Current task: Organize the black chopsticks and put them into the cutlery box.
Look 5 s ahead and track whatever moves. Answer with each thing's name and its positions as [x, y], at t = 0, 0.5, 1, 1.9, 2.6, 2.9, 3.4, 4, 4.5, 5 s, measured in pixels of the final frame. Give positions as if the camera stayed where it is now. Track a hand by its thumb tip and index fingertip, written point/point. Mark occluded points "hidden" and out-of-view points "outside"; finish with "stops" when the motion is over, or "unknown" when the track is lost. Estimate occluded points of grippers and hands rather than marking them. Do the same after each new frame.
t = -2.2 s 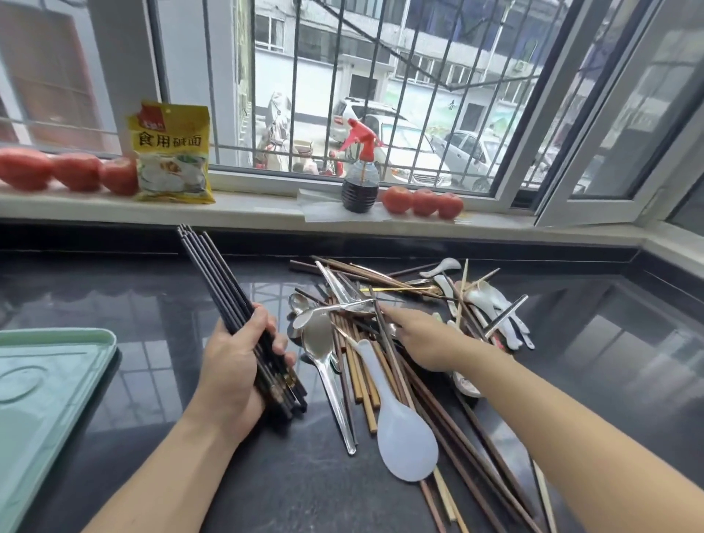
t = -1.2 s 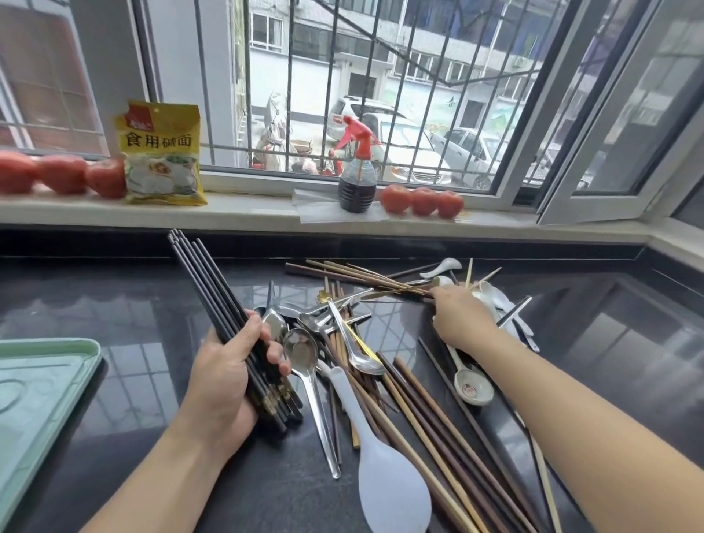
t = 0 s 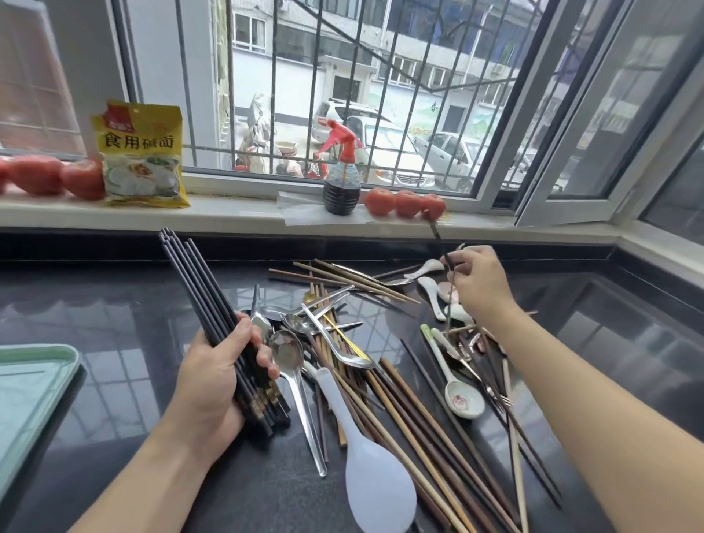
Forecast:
bundle of black chopsticks: [228, 333] [230, 336] [242, 344] [207, 338] [204, 335] [152, 315] [33, 455] hidden hidden hidden
green plastic lid: [24, 401] [24, 401] [24, 401] [24, 401] [24, 401] [24, 401] [24, 401] [24, 401] outside hidden
white rice paddle: [372, 466] [372, 466] [372, 466] [341, 470] [316, 473] stops
bunch of wooden chopsticks: [424, 440] [424, 440] [424, 440] [420, 445] [413, 395] [431, 399] [444, 498] [444, 498] hidden hidden
black chopstick: [445, 255] [419, 247] [400, 233] [225, 317] hidden hidden hidden hidden hidden hidden
left hand: [251, 317]/[248, 320] [256, 321]/[252, 325] [266, 325]/[265, 331] [234, 319]/[231, 318] [239, 326]/[225, 314] [200, 317]/[188, 324] [113, 497]/outside unknown
right hand: [456, 273]/[442, 259] [449, 248]/[405, 219] [405, 238]/[406, 234] [343, 358]/[343, 332] [370, 454]/[367, 391] [403, 426]/[385, 375] [375, 432]/[358, 392] outside/[145, 504] outside outside

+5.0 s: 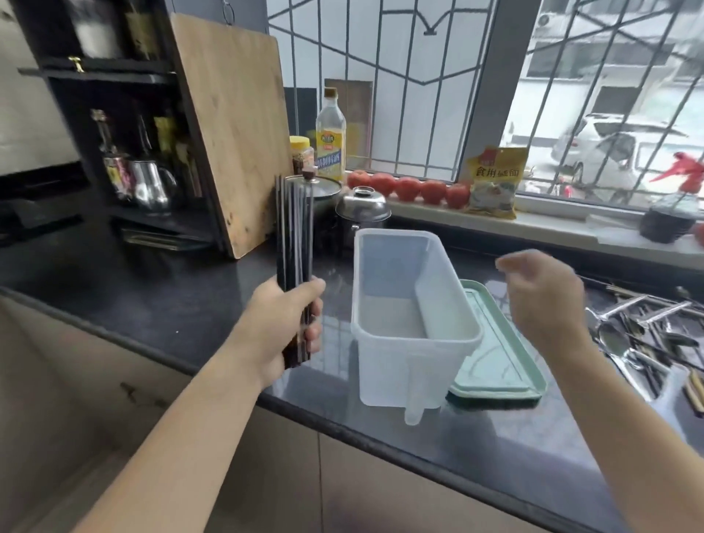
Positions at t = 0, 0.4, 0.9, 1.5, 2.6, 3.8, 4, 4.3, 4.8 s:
bundle of black chopsticks: [295, 273] [274, 283] [271, 285] [288, 290] [299, 291] [296, 292] stops
black chopstick: hidden hidden [352, 182] [401, 301] hidden [391, 319] [391, 319] hidden hidden
black chopstick: hidden hidden hidden hidden [405, 268] [399, 320] [399, 320] hidden hidden
black chopstick: hidden hidden hidden hidden hidden [353, 231] [429, 174] [395, 285] hidden
left hand: [321, 284]/[315, 290] [304, 297]/[299, 307] [303, 297]/[299, 302] [316, 292]/[319, 306] [319, 296]/[317, 302] [320, 296]/[321, 300] [313, 298]/[316, 301] [311, 299]/[317, 302] [318, 298]/[322, 299]
right hand: [515, 271]/[493, 262] [315, 253]/[316, 258] [344, 178]/[339, 197] [401, 281]/[396, 282] [417, 241]/[420, 232] [355, 215]/[356, 237] [437, 146]/[428, 163] [399, 271]/[396, 282] [385, 250]/[376, 261]

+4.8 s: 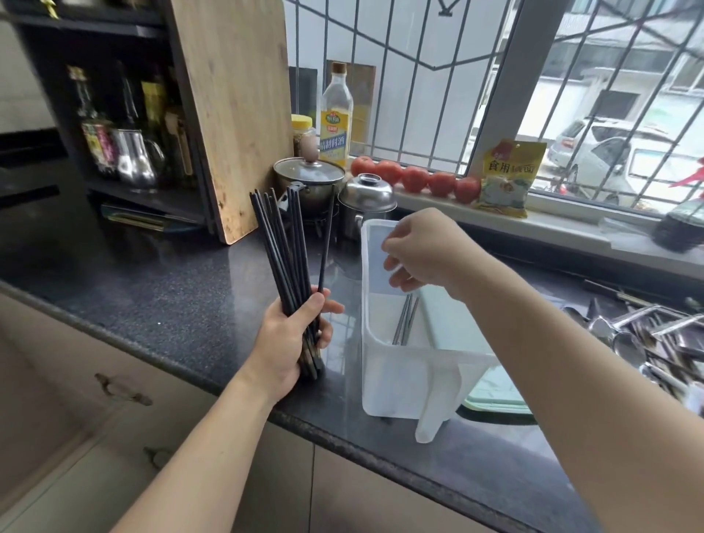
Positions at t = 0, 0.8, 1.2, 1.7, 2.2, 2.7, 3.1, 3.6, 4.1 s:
bundle of black chopsticks: [293, 286] [284, 290] [292, 289] [299, 287] [294, 288] [297, 289] [299, 288] [308, 294] [298, 290]
black chopstick: hidden [461, 170] [410, 313] hidden hidden hidden hidden hidden hidden
black chopstick: hidden hidden hidden hidden [424, 192] [410, 309] hidden hidden hidden
black chopstick: hidden hidden hidden hidden hidden hidden hidden [346, 276] [458, 177]
left hand: [321, 295]/[324, 297] [304, 287]/[312, 301] [314, 292]/[321, 301] [326, 299]/[335, 296] [320, 295]/[327, 298] [319, 298]/[330, 297] [324, 294]/[335, 289] [338, 305]/[353, 298] [321, 297]/[334, 294]
right hand: [399, 245]/[388, 257] [477, 142]/[462, 162] [420, 287]/[422, 292] [352, 241]/[346, 246] [447, 160]/[432, 177] [418, 278]/[422, 289] [410, 236]/[387, 245] [348, 254]/[346, 257] [466, 152]/[461, 167]

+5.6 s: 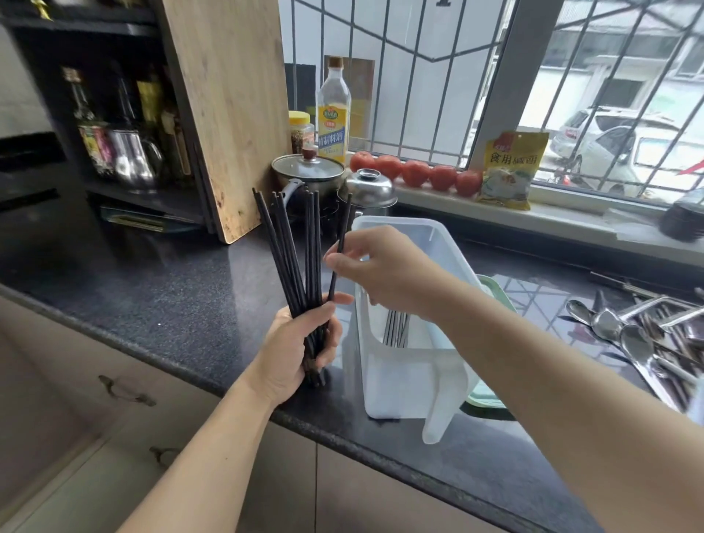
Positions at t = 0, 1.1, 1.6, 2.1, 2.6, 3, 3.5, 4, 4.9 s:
bundle of black chopsticks: [301, 288] [293, 290] [299, 288] [301, 288] [299, 288] [301, 288] [288, 288] [317, 282] [299, 273]
black chopstick: [334, 275] [418, 272] [406, 314] hidden hidden hidden hidden hidden hidden
black chopstick: hidden hidden hidden hidden hidden hidden [414, 181] [426, 278] hidden
left hand: [334, 305]/[351, 302] [321, 295]/[335, 302] [319, 288]/[344, 293] [322, 289]/[347, 298] [321, 290]/[346, 298] [319, 293]/[348, 300] [315, 288]/[326, 303] [336, 293]/[331, 307] [316, 279]/[316, 296]
right hand: [333, 255]/[333, 268] [423, 252]/[422, 259] [422, 240]/[411, 245] [408, 325]/[413, 331] [400, 319]/[402, 328] [363, 203]/[346, 210] [430, 143]/[417, 161] [436, 255]/[433, 253] [405, 242]/[403, 260]

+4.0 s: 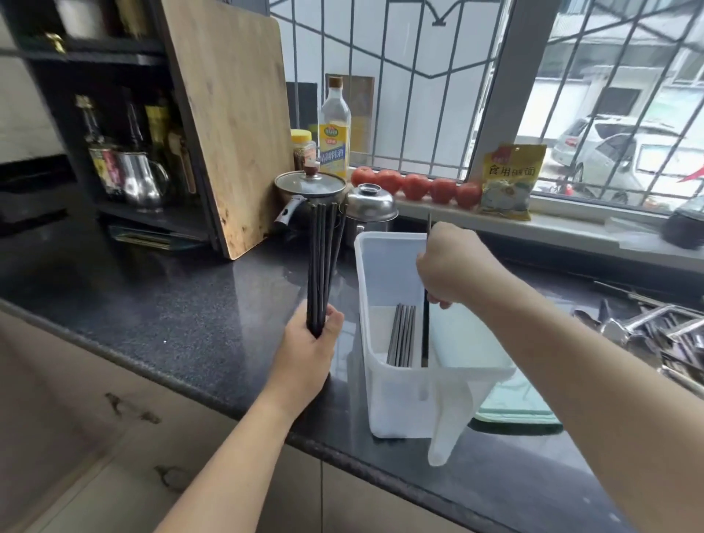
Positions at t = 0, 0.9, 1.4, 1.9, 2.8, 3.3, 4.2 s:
bundle of black chopsticks: [319, 297] [301, 289] [333, 204] [361, 217] [359, 221] [358, 230] [360, 230]
black chopstick: hidden hidden [507, 144] [419, 330] hidden hidden hidden
black chopstick: hidden hidden hidden hidden [480, 206] [412, 309] hidden
left hand: [338, 308]/[333, 322] [318, 295]/[318, 312] [347, 214]/[351, 225] [375, 228]/[383, 234] [369, 223]/[383, 233] [370, 230]/[381, 240] [372, 230]/[387, 247]
right hand: [436, 269]/[433, 266] [405, 256]/[403, 274] [518, 107]/[497, 136] [428, 294]/[427, 305] [483, 190]/[467, 214] [421, 316]/[417, 328] [491, 188]/[474, 208]

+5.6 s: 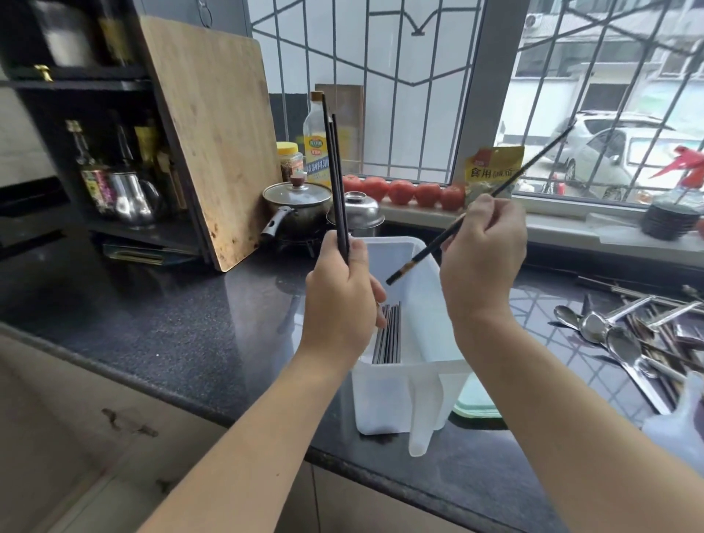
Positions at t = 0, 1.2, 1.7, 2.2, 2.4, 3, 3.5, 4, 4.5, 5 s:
bundle of black chopsticks: [341, 225] [279, 314] [302, 310] [291, 314] [299, 313] [314, 312] [288, 308] [300, 308] stops
black chopstick: hidden hidden [319, 298] [395, 299] [394, 326] hidden hidden hidden hidden hidden
black chopstick: hidden hidden hidden hidden hidden [321, 297] [397, 285] [379, 327] hidden hidden
left hand: [351, 236]/[363, 257] [284, 313]/[301, 316] [310, 324]/[330, 334] [304, 326]/[315, 337] [307, 325]/[320, 336] [315, 328]/[334, 332] [294, 323]/[315, 331] [298, 330]/[314, 325] [302, 330]/[317, 326] [304, 324]/[317, 303]
right hand: [491, 192]/[470, 208] [391, 279]/[382, 281] [309, 274]/[331, 292] [402, 274]/[403, 279] [400, 290]/[400, 310] [317, 279]/[328, 293] [403, 247]/[403, 268] [398, 274]/[394, 284] [383, 344]/[387, 352] [363, 225]/[360, 245]

